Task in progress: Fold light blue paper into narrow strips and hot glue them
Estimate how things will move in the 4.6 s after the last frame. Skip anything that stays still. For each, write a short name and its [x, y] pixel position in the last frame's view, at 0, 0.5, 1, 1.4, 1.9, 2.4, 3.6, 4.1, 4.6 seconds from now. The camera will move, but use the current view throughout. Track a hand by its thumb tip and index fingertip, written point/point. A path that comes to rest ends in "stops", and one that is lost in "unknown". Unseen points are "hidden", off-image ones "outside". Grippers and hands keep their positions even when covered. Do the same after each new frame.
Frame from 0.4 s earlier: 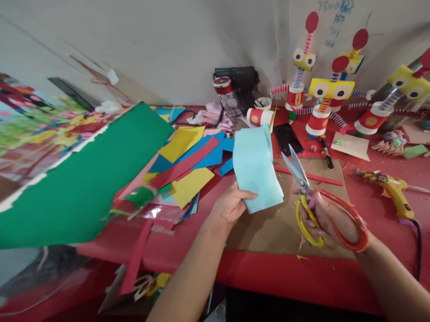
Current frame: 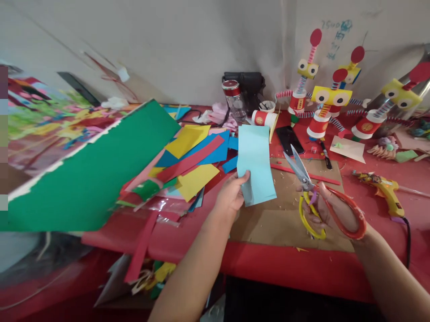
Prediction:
light blue paper sheet: [255, 165] [254, 165] [258, 168] [259, 168] [260, 169] [262, 170] [262, 171] [245, 163] [225, 158]
scissors with red and yellow handles: [317, 194] [316, 201] [322, 189] [318, 193] [319, 196] [324, 195] [321, 194] [326, 194] [356, 214]
left hand: [254, 171]/[250, 169] [248, 167]/[248, 168] [254, 175]/[254, 171] [257, 175]/[254, 168] [257, 176]/[254, 173] [260, 178]/[255, 174] [258, 183]/[253, 172] [240, 171]/[232, 166] [219, 167]/[210, 173]
right hand: [318, 183]/[297, 190] [310, 190]/[291, 210] [308, 182]/[296, 209] [308, 185]/[295, 222] [310, 187]/[296, 227] [313, 186]/[297, 226] [309, 189]/[300, 225] [295, 198]/[295, 206] [343, 220]/[332, 205]

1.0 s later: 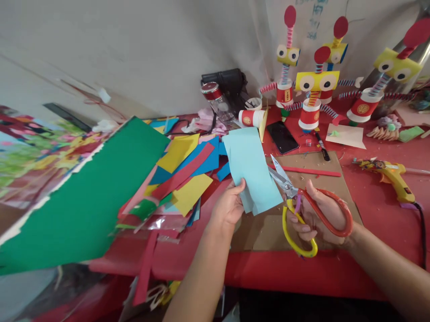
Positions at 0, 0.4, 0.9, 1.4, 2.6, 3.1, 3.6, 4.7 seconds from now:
light blue paper sheet: [251, 170] [253, 169] [254, 171] [255, 171] [256, 173] [236, 168] [215, 165] [216, 156]
scissors with red and yellow handles: [302, 202] [300, 207] [301, 210] [303, 210] [305, 207] [308, 201] [347, 203] [388, 212]
left hand: [248, 178]/[248, 174] [251, 178]/[248, 171] [251, 179]/[249, 176] [254, 180]/[249, 177] [253, 186]/[247, 175] [232, 176]/[222, 173] [211, 175]/[201, 183] [233, 170]/[233, 168]
right hand: [303, 179]/[295, 211] [304, 183]/[294, 225] [306, 186]/[296, 230] [309, 183]/[297, 230] [305, 188]/[300, 227] [291, 199]/[294, 206] [349, 213]/[336, 198] [313, 173]/[308, 174]

